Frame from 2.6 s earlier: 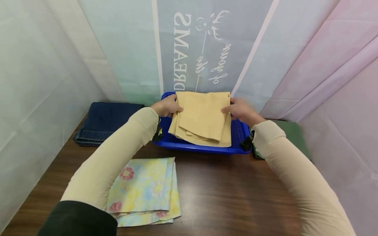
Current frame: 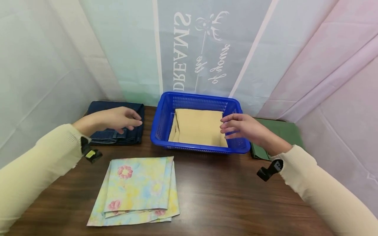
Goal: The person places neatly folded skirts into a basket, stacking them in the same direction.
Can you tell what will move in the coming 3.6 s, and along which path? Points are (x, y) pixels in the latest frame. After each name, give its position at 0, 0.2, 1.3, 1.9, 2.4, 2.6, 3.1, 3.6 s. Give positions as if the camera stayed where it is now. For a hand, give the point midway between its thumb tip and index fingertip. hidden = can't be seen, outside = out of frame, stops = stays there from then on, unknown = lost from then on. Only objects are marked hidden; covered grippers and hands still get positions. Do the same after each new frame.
folded pastel floral skirt: (138, 190) (138, 190) (142, 190) (160, 191) (192, 192) (196, 191) (196, 192) hidden
left hand: (143, 122) (128, 135) (114, 175) (135, 175) (170, 177) (175, 175) (181, 176) unknown
right hand: (226, 124) (225, 135) (222, 192) (223, 191) (229, 187) (229, 186) (222, 184) unknown

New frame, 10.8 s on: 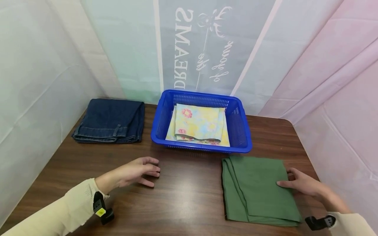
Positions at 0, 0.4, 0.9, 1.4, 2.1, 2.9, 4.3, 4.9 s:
folded green skirt: (259, 189) (231, 186) (200, 185) (192, 184) (192, 184) (192, 183) (204, 119) (202, 120)
left hand: (159, 167) (167, 171) (166, 171) (173, 170) (177, 173) (176, 172) (179, 104) (182, 111)
right hand: (286, 177) (261, 176) (235, 175) (222, 172) (221, 173) (220, 176) (237, 110) (230, 111)

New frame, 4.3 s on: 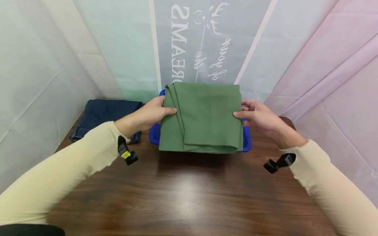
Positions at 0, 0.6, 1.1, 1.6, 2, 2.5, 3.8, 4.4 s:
folded blue denim skirt: (108, 119) (108, 119) (108, 119) (108, 119) (108, 119) (109, 123) (104, 168) (102, 170)
left hand: (177, 104) (180, 111) (180, 112) (173, 103) (126, 92) (116, 118) (110, 168) (77, 151)
right hand: (236, 109) (229, 110) (226, 119) (226, 121) (229, 128) (231, 140) (228, 178) (233, 176)

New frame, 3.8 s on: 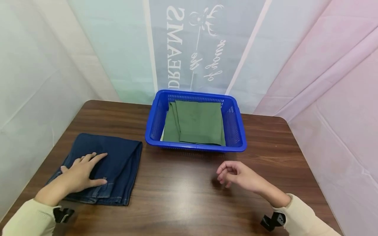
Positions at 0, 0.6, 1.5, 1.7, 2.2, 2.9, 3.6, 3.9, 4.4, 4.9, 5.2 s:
folded blue denim skirt: (99, 168) (97, 171) (113, 175) (121, 177) (149, 183) (183, 189) (190, 192) (190, 191) (190, 189) (191, 187) (193, 174)
left hand: (106, 168) (72, 152) (89, 158) (98, 160) (123, 167) (155, 172) (164, 175) (166, 173) (162, 171) (164, 168) (163, 153)
right hand: (223, 178) (228, 175) (224, 178) (222, 179) (218, 179) (221, 176) (217, 177) (217, 179) (217, 180) (221, 174) (226, 161)

